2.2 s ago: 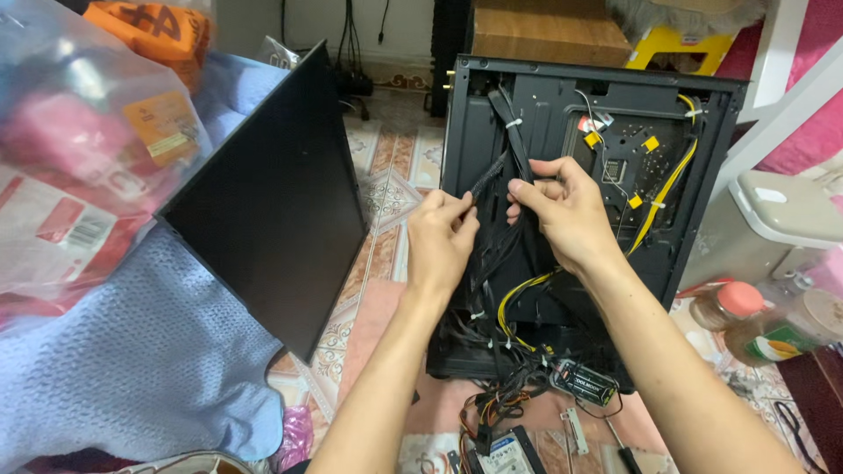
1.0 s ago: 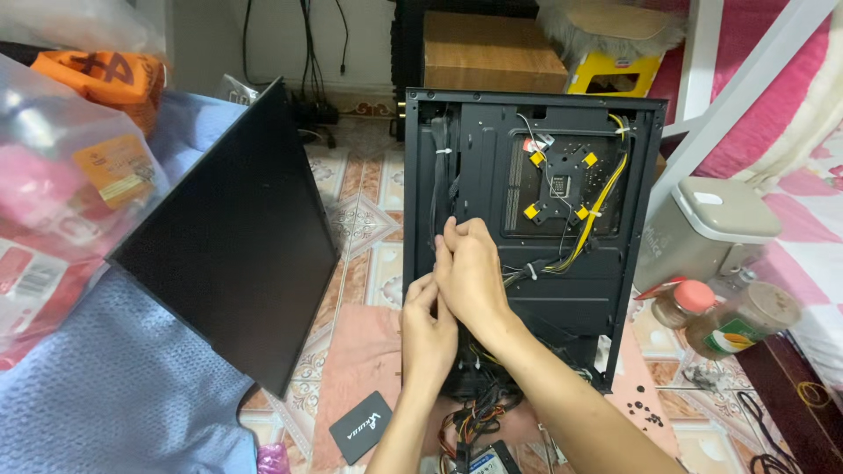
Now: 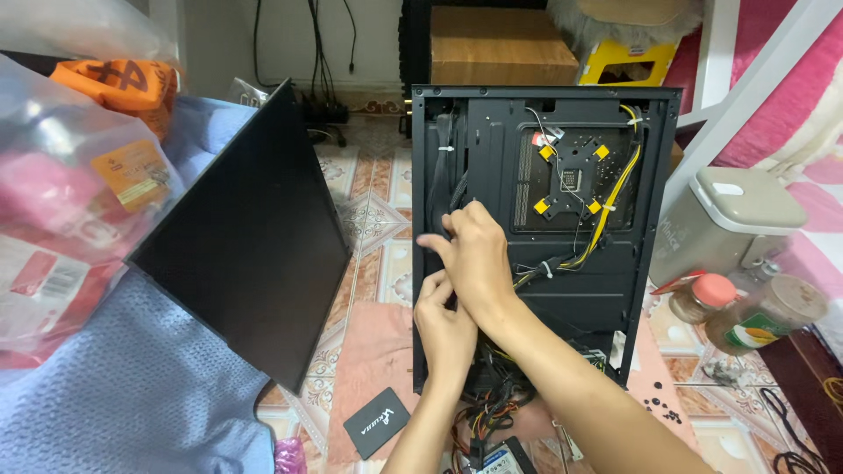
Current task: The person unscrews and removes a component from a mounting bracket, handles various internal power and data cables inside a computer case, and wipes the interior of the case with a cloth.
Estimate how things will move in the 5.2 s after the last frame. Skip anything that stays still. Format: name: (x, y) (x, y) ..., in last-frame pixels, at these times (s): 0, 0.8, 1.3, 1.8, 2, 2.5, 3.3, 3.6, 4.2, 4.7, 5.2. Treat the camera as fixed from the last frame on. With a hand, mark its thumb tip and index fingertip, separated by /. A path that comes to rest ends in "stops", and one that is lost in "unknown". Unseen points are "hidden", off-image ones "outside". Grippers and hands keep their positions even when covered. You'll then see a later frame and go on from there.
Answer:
bundle of black and multicolored power cables: (490, 406) (490, 406) (478, 393) (495, 390) (490, 389) (482, 386) (470, 385) (466, 386) (463, 384) (462, 385) (482, 394)
flat black cables: (450, 204) (457, 252) stops
left hand: (465, 287)/(473, 268) (415, 332)/(420, 317) (434, 357)/(444, 352) (455, 353)/(462, 357) (436, 354)/(447, 348) (444, 344)/(443, 341) (443, 355)/(440, 350) (445, 350)/(443, 349) (457, 348)/(446, 351) (459, 351)/(448, 350) (458, 368)/(440, 370)
right hand: (419, 241)/(446, 231) (491, 247)/(508, 248) (487, 409)/(477, 406) (524, 399)/(516, 413) (531, 395)/(528, 406) (494, 365)/(497, 348) (481, 387)/(477, 381) (475, 358)/(479, 387) (470, 363)/(468, 370) (472, 362)/(471, 367) (528, 398)/(533, 391)

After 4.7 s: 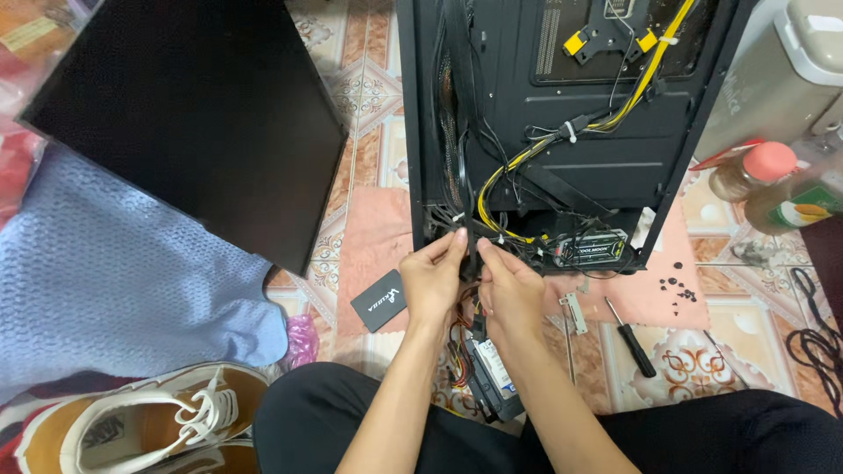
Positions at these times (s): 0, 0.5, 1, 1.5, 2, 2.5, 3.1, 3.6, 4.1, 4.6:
bundle of black and multicolored power cables: (470, 263) (492, 272) (499, 274) (505, 281) (520, 266) (519, 276) (568, 272) (535, 272) (531, 271) (555, 281)
left hand: (467, 229)/(455, 229) (466, 247)/(449, 250) (445, 254)/(440, 241) (427, 257)/(448, 270) (511, 292)/(478, 248) (496, 288)/(477, 252) (480, 256)/(459, 238) (522, 279)/(496, 232) (542, 271)/(491, 236) (565, 289)/(528, 243)
right hand: (482, 240)/(480, 246) (541, 276)/(548, 269) (623, 326)/(616, 327) (576, 349)/(571, 336) (505, 302)/(523, 283) (516, 285)/(551, 269) (570, 255)/(592, 236) (537, 301)/(567, 282) (607, 258)/(645, 246) (602, 249)/(633, 223)

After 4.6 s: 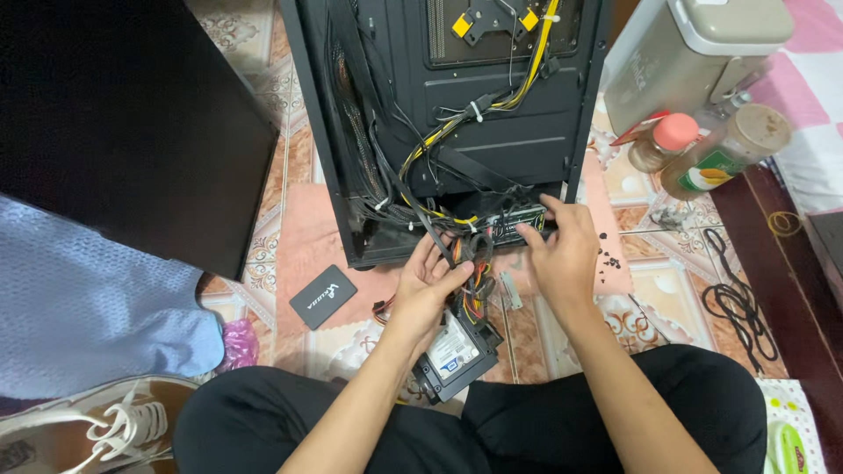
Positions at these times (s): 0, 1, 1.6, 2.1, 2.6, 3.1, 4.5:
power supply unit: (514, 208) (504, 209) (497, 213) (494, 213) (483, 214) (483, 215) (510, 242)
Coolmoon fan controller box: (518, 222) (505, 226) (513, 231) (508, 230) (504, 219) hidden (493, 285)
bundle of black and multicolored power cables: (472, 261) (447, 248) (450, 252) (446, 257) (442, 256) (439, 257) (431, 285)
left hand: (478, 267)/(446, 227) (459, 229)/(445, 233) (460, 233)/(447, 230) (465, 239)/(447, 230) (454, 243)/(441, 235) (448, 238)/(438, 237) (434, 248)/(431, 262)
right hand: (517, 227)/(542, 200) (494, 239)/(519, 214) (487, 231)/(532, 198) (461, 229)/(526, 192) (451, 219)/(510, 195) (451, 220)/(515, 201) (446, 322)/(523, 222)

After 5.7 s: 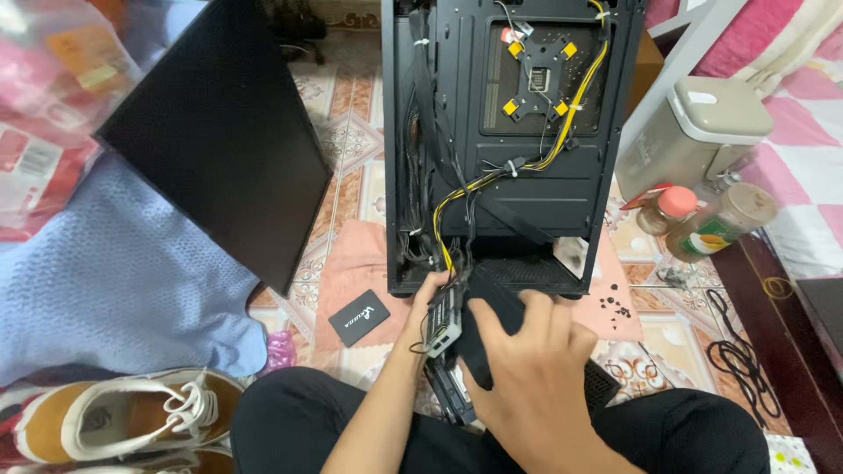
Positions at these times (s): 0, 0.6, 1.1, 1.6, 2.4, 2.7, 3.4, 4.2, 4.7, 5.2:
black computer case: (506, 145) (506, 145) (506, 145) (506, 145) (496, 146) (482, 163) (503, 144) (496, 145) (504, 134) (494, 139)
power supply unit: (491, 323) (476, 359) (442, 358) (419, 367) hidden hidden hidden hidden (420, 349) (420, 349)
Coolmoon fan controller box: (444, 320) (455, 319) (422, 330) (408, 335) hidden hidden hidden hidden (439, 318) (439, 318)
bundle of black and multicolored power cables: (445, 274) (420, 305) (412, 286) (417, 266) (410, 277) (410, 271) (412, 257) (407, 264) (414, 252) (418, 248)
left hand: (450, 273)/(457, 282) (454, 273)/(450, 288) (445, 274)/(445, 287) (447, 270)/(419, 282) (430, 277)/(400, 267) unknown
right hand: (465, 358)/(474, 308) (456, 376)/(503, 327) (410, 397)/(460, 348) (383, 414)/(445, 358) (635, 107)/(627, 109) (592, 124)/(583, 106) outside outside outside unknown

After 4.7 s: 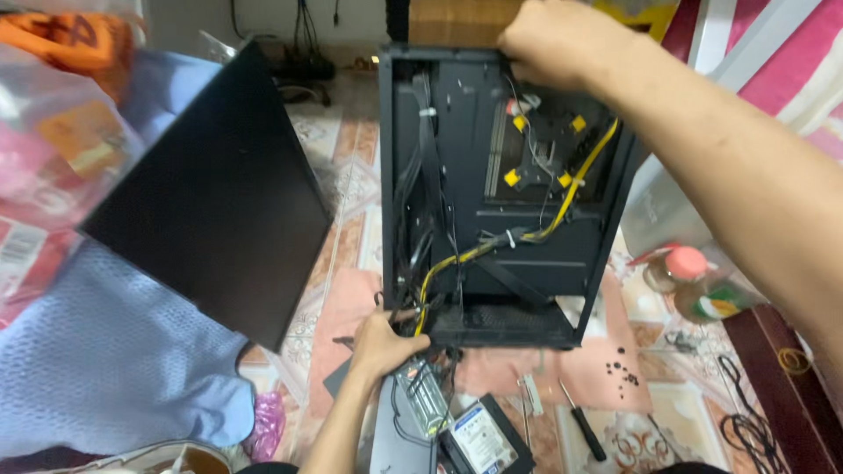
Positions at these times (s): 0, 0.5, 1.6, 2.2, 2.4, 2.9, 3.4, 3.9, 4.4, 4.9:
black computer case: (501, 208) (487, 206) (481, 227) (493, 227) (492, 226) (483, 228) (482, 229) (483, 235) (483, 233) (492, 220)
white cleaning wipe: hidden hidden (613, 370) (515, 315) (493, 305) hidden hidden hidden (459, 321) (498, 320)
left hand: (424, 341)/(414, 315) (437, 333)/(414, 327) (440, 332)/(384, 274) (439, 332)/(400, 300) (441, 334)/(400, 301) (437, 333)/(396, 301) (434, 334)/(392, 301) (430, 332)/(392, 300) (433, 333)/(393, 299) (443, 330)/(391, 289)

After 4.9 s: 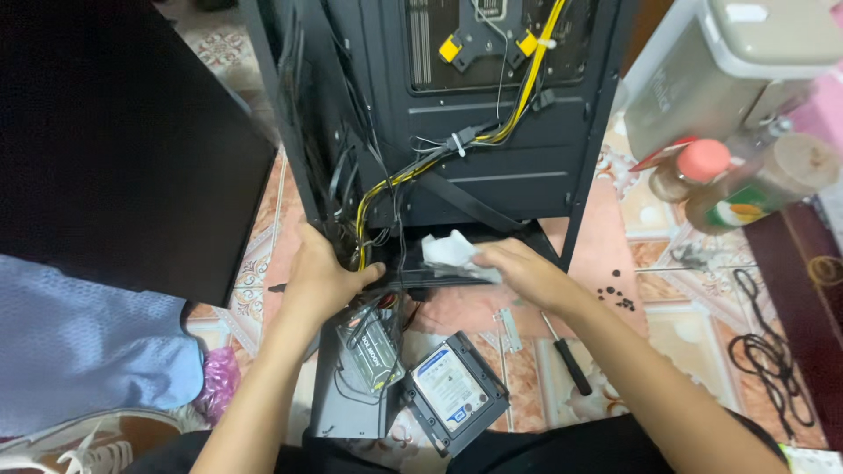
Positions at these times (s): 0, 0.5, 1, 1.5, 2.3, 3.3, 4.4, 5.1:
black computer case: (441, 129) (450, 154) (450, 154) (450, 154) (450, 154) (450, 154) (450, 154) (436, 148)
bundle of black and multicolored power cables: (356, 261) (332, 296) stops
white cleaning wipe: (454, 255) (505, 352) (541, 388) (550, 373) (538, 374) (548, 407) (510, 249) hidden
left hand: (383, 274)/(319, 230) (401, 336)/(408, 303) (518, 428)/(519, 389) (522, 403)/(522, 377) (506, 377)/(505, 340) (532, 394)/(509, 351) (337, 259)/(330, 245) (318, 233)/(328, 220)
right hand: (480, 253)/(466, 260) (554, 323)/(502, 314) (596, 336)/(543, 325) (579, 328)/(547, 319) (571, 388)/(537, 339) (589, 387)/(550, 361) (513, 268)/(509, 253) (399, 218)/(406, 219)

